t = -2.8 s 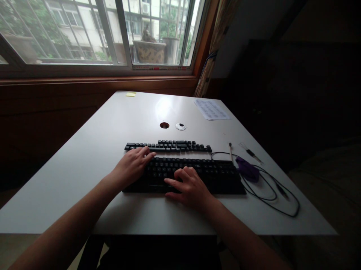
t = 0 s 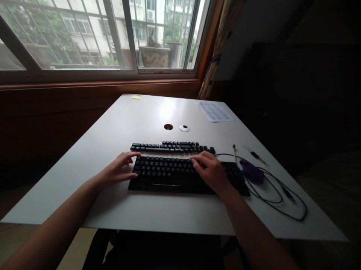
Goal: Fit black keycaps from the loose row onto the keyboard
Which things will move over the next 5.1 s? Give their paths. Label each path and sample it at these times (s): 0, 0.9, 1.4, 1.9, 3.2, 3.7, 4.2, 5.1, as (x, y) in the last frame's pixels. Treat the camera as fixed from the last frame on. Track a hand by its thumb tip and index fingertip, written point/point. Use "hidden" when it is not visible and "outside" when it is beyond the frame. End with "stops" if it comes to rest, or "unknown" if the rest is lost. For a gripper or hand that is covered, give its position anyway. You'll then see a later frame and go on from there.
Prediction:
black keycap: (164, 143) (164, 143) (163, 141) (163, 141) (176, 173) (175, 173) (175, 174) hidden
right hand: (194, 159)/(191, 160) (164, 142)/(164, 140) (163, 140)/(163, 139) (163, 139)/(163, 139) (177, 176)/(175, 174) (176, 176)/(175, 174) (177, 178)/(176, 174) (176, 192)/(173, 177)

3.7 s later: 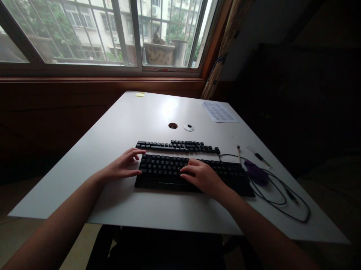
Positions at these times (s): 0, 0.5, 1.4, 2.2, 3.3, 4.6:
left hand: (141, 171)/(146, 153) (141, 172)/(147, 154) (140, 172)/(146, 155) (140, 173)/(146, 155) (139, 164)/(145, 155) (123, 147)/(126, 147)
right hand: (182, 175)/(180, 173) (183, 177)/(181, 173) (182, 191)/(179, 176) (184, 192)/(179, 179) stops

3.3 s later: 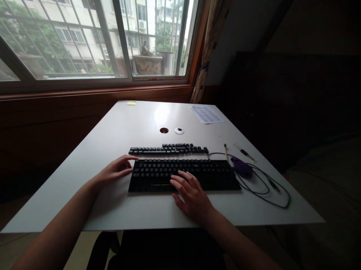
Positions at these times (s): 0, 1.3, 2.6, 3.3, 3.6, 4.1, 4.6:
left hand: (132, 169)/(137, 160) (116, 155)/(119, 154) (119, 146)/(122, 145) stops
right hand: (175, 194)/(170, 182) (176, 192)/(171, 181) (180, 187)/(175, 179) (171, 147)/(165, 144) (169, 147)/(164, 145) (165, 141)/(163, 139) (160, 142)/(159, 142)

